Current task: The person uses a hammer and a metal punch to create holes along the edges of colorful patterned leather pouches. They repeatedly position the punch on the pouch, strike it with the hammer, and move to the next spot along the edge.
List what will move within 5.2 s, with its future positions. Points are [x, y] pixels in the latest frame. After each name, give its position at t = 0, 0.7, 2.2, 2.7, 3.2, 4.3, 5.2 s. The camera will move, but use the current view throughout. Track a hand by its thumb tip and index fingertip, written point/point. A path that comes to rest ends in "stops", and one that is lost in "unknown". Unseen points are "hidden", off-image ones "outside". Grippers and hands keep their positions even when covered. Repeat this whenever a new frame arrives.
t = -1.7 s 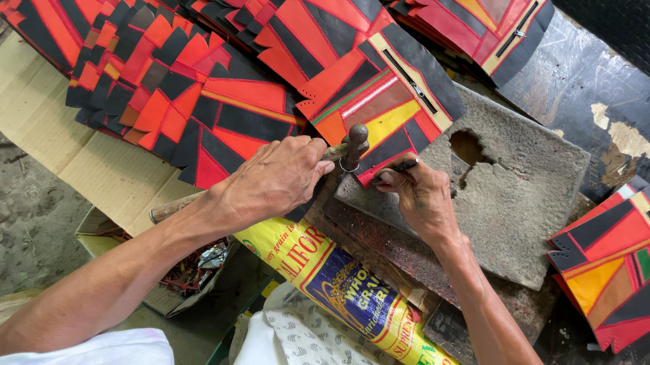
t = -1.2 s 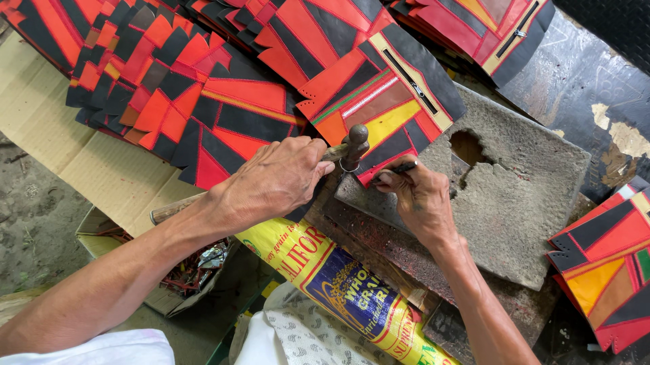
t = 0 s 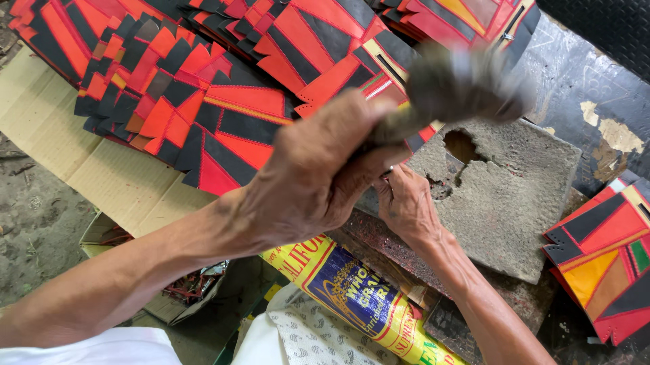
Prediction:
wooden-handled ball-peen hammer: [404, 122] [362, 152] [376, 166] [365, 151] [365, 151] [313, 132] [338, 105]
metal hole punch: [387, 171] [396, 166] hidden [396, 167] [391, 168] [406, 163] [391, 168]
patchwork leather pouch with zipper: [368, 86] [368, 86] [368, 86] [368, 86] [368, 86] [383, 106] [390, 113]
left hand: [399, 161]/[392, 136] [352, 174]/[338, 160] [377, 173]/[368, 153] [352, 172]/[342, 154] [353, 172]/[343, 154] [335, 149]/[309, 147] [347, 128]/[334, 113]
right hand: [373, 177]/[376, 168] [387, 167]/[383, 162] [376, 178]/[373, 169] [387, 165]/[383, 167] [382, 169]/[379, 166] [400, 161]/[391, 160] [380, 173]/[382, 170]

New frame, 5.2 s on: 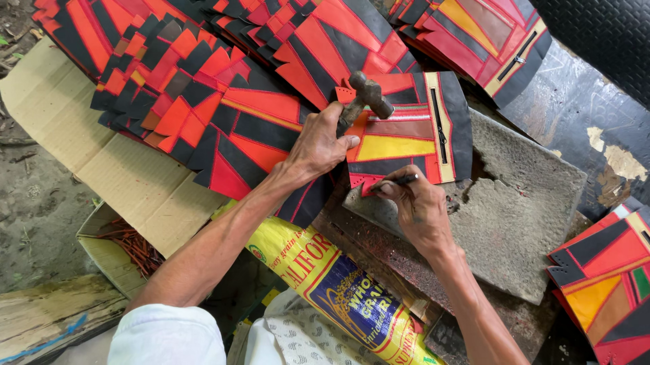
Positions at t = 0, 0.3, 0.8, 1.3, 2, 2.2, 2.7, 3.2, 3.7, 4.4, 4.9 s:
wooden-handled ball-peen hammer: [348, 115] [344, 106] [345, 142] [397, 152] [355, 168] [355, 169] [411, 130] [364, 168] [366, 167] [365, 171] [374, 165]
left hand: [356, 138]/[344, 122] [359, 119]/[332, 117] [355, 162]/[330, 156] [394, 184]/[388, 160] [349, 189]/[325, 179] [349, 189]/[326, 178] [392, 173]/[388, 144] [355, 189]/[338, 173] [360, 186]/[339, 177] [360, 190]/[340, 177] [375, 177]/[364, 161]
right hand: [386, 185]/[388, 182] [383, 184]/[387, 180] [377, 185]/[380, 183] [372, 187]/[374, 183] [389, 181]/[387, 175] [389, 179]/[385, 173] [374, 184]/[374, 172] [378, 182]/[378, 173] [390, 179]/[384, 169] [385, 181]/[378, 173] [373, 177]/[371, 166]

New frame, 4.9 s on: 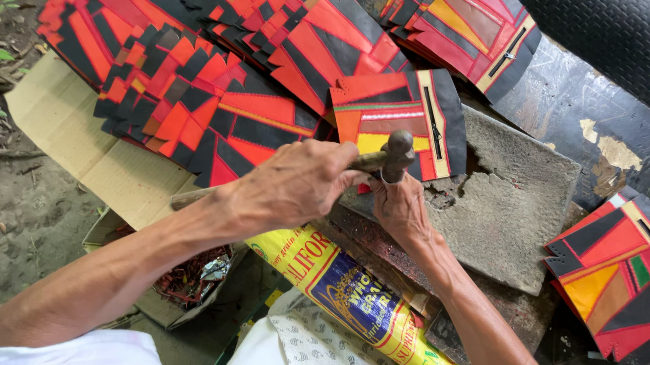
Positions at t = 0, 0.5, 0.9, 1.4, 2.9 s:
wooden-handled ball-peen hammer: [368, 161] [353, 160] [354, 159] [388, 116] [329, 149]
metal hole punch: hidden [395, 167] [397, 167] [383, 170] [464, 228]
patchwork leather pouch with zipper: [398, 123] [398, 123] [398, 123] [398, 123] [412, 160]
left hand: [369, 173]/[358, 157] [349, 178]/[329, 169] [349, 178]/[330, 170] [389, 154]/[378, 133] [342, 158]/[336, 145]
right hand: [369, 175]/[367, 163] [383, 166]/[383, 163] [383, 167]/[381, 160] [373, 173]/[374, 165] [461, 212]/[446, 215]

